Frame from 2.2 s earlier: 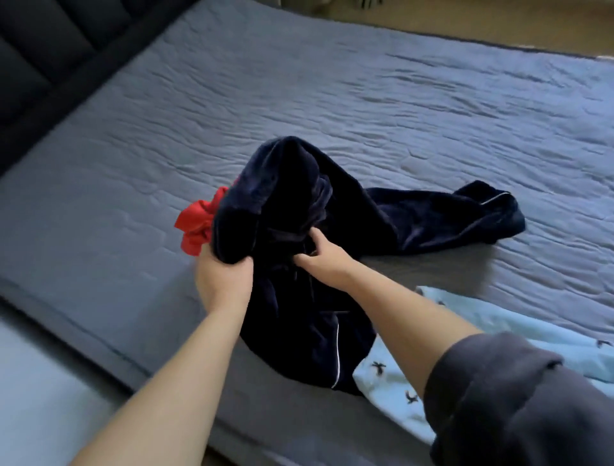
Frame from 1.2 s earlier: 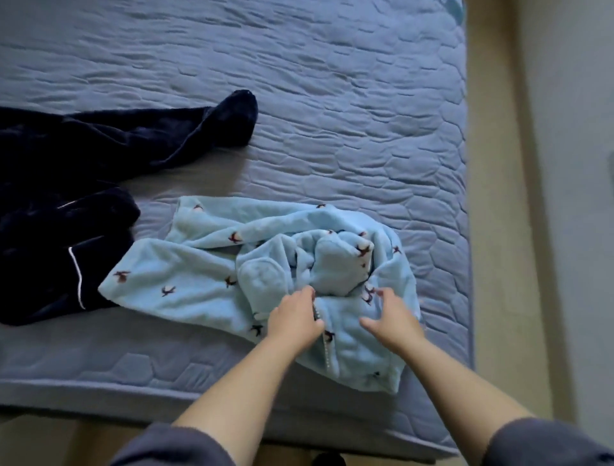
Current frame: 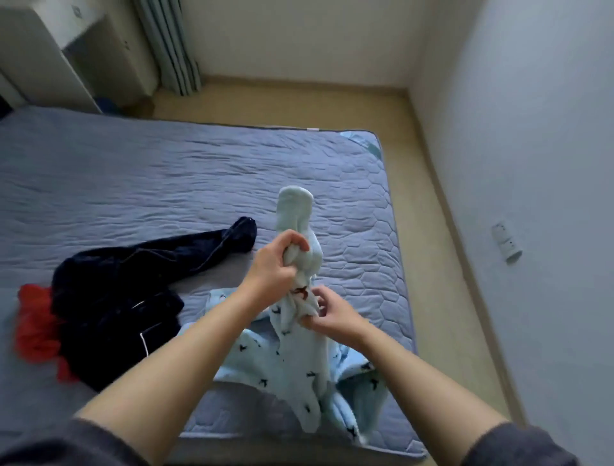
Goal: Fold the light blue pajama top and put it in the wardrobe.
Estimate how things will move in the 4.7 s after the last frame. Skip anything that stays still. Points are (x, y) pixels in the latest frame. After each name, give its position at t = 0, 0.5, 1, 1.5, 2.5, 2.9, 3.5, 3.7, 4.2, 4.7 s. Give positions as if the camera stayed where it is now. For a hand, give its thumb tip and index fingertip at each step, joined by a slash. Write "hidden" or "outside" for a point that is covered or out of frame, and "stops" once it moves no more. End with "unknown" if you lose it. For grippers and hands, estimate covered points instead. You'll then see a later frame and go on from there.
light blue pajama top: (297, 346) (227, 256) (291, 280) (309, 268) (311, 286) (339, 251) (305, 281) (317, 277) (400, 222) (303, 251)
left hand: (286, 271)/(308, 253) outside (149, 116)/(150, 53) (188, 174)/(237, 169) (229, 268)/(243, 259) outside (174, 264)/(211, 170) (240, 276)/(248, 227) unknown
right hand: (301, 319)/(301, 303) (257, 260)/(249, 249) outside outside outside (465, 135)/(483, 98) outside outside unknown

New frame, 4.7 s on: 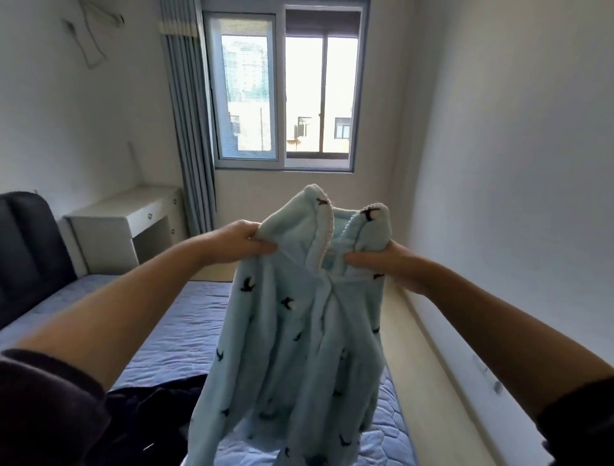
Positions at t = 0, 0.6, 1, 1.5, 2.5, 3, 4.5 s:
light blue pajama top: (302, 336) (277, 368) (301, 355) (301, 371) (290, 455) (288, 463) outside
left hand: (275, 249)/(274, 250) (239, 261)/(225, 266) (219, 281)/(213, 275) (235, 285)/(214, 292) outside outside outside
right hand: (346, 260)/(339, 249) (336, 291)/(333, 288) (356, 272)/(355, 274) (363, 285)/(366, 292) outside outside outside

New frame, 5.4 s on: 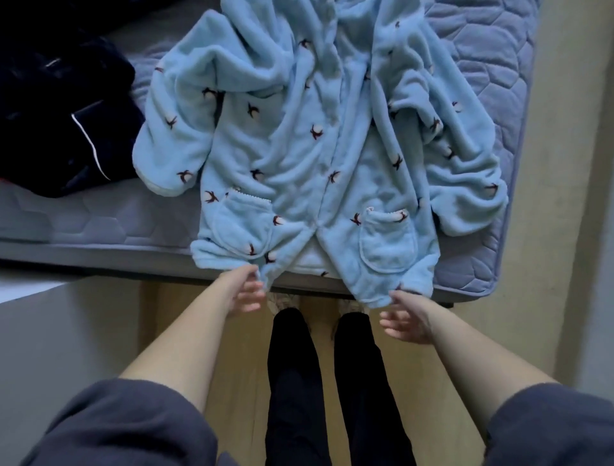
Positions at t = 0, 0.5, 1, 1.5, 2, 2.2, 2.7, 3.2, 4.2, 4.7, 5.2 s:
light blue pajama top: (331, 149) (331, 149) (327, 140) (278, 109) (318, 137) (318, 137) (320, 140) (320, 137) (318, 139) (324, 143) (313, 142)
left hand: (260, 270)/(261, 280) (195, 197)/(197, 203) (82, 92)/(99, 94) outside (212, 247)/(207, 227) (211, 276)/(213, 238) (255, 250)/(213, 222) (265, 219)/(229, 224) (316, 274)/(313, 279) (315, 250)/(307, 251) (345, 218)/(336, 227)
right hand: (385, 295)/(383, 307) (304, 215)/(300, 222) (222, 122)/(252, 110) (134, 80)/(153, 57) (300, 228)/(316, 224) (284, 257)/(296, 254) (305, 233)/(302, 241) (301, 229)/(298, 235) (419, 289)/(434, 286) (407, 295)/(404, 294) (475, 198)/(476, 208)

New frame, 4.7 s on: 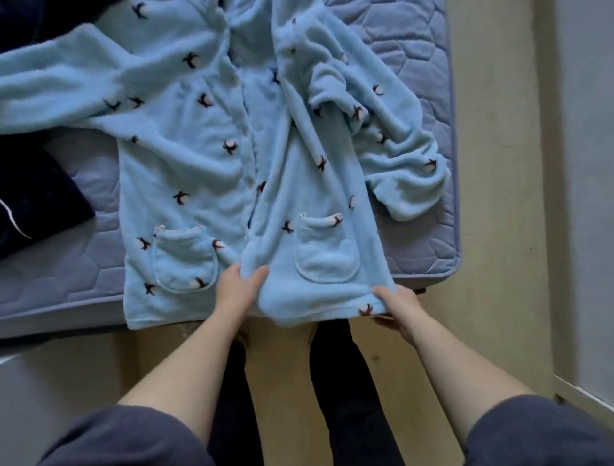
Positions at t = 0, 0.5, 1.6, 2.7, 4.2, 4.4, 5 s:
light blue pajama top: (251, 154) (249, 153) (283, 97) (254, 134) outside outside outside
left hand: (264, 266)/(258, 269) (287, 226)/(280, 237) (438, 86)/(417, 73) (382, 185)/(377, 188) outside outside (572, 8)/(582, 18)
right hand: (371, 292)/(368, 290) (415, 177)/(423, 187) outside/(597, 2) (582, 60)/(574, 59) outside/(612, 2) outside/(605, 2) outside/(612, 13)

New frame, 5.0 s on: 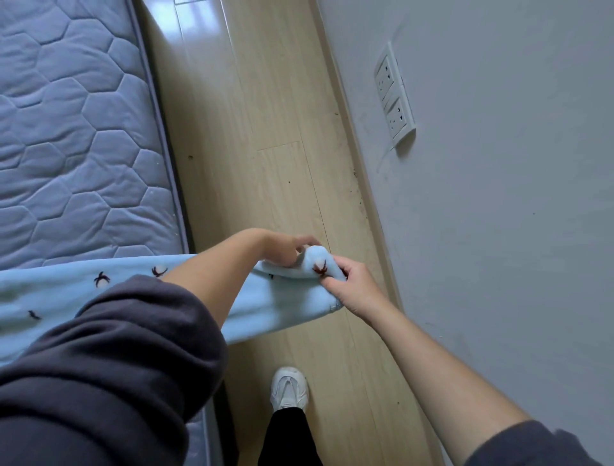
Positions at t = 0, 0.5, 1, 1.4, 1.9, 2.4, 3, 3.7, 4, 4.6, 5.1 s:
light blue pajama top: (53, 303) (250, 294) (226, 302) outside outside outside outside outside outside outside outside
left hand: (287, 259)/(317, 250) (297, 235)/(308, 237) (291, 243)/(304, 235) outside/(14, 311) outside outside outside outside outside outside outside
right hand: (327, 281)/(314, 275) (315, 303)/(319, 300) (296, 304)/(297, 289) (13, 437)/(17, 417) outside outside/(49, 465) outside outside outside outside outside

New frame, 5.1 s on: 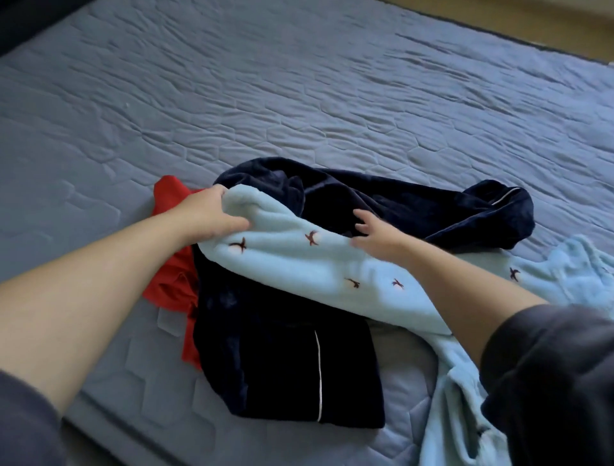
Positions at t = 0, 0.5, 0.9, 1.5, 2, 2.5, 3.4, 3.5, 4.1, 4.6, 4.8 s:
light blue pajama top: (470, 322) (553, 373) (574, 403) (573, 395) outside outside (546, 421) (538, 421) (587, 447) (573, 455) (567, 457)
left hand: (252, 223)/(237, 207) (250, 214)/(249, 218) (251, 189)/(253, 191) (250, 148)/(228, 174) (467, 222)/(472, 237) outside (440, 328)/(443, 323) (458, 343)/(454, 334) (497, 387)/(476, 383) outside outside
right hand: (350, 238)/(353, 210) (344, 308)/(340, 279) (403, 343)/(420, 301) (402, 341)/(424, 296) (486, 278)/(448, 281) outside (490, 269)/(487, 271) (477, 272)/(473, 271) (554, 352)/(561, 359) outside outside

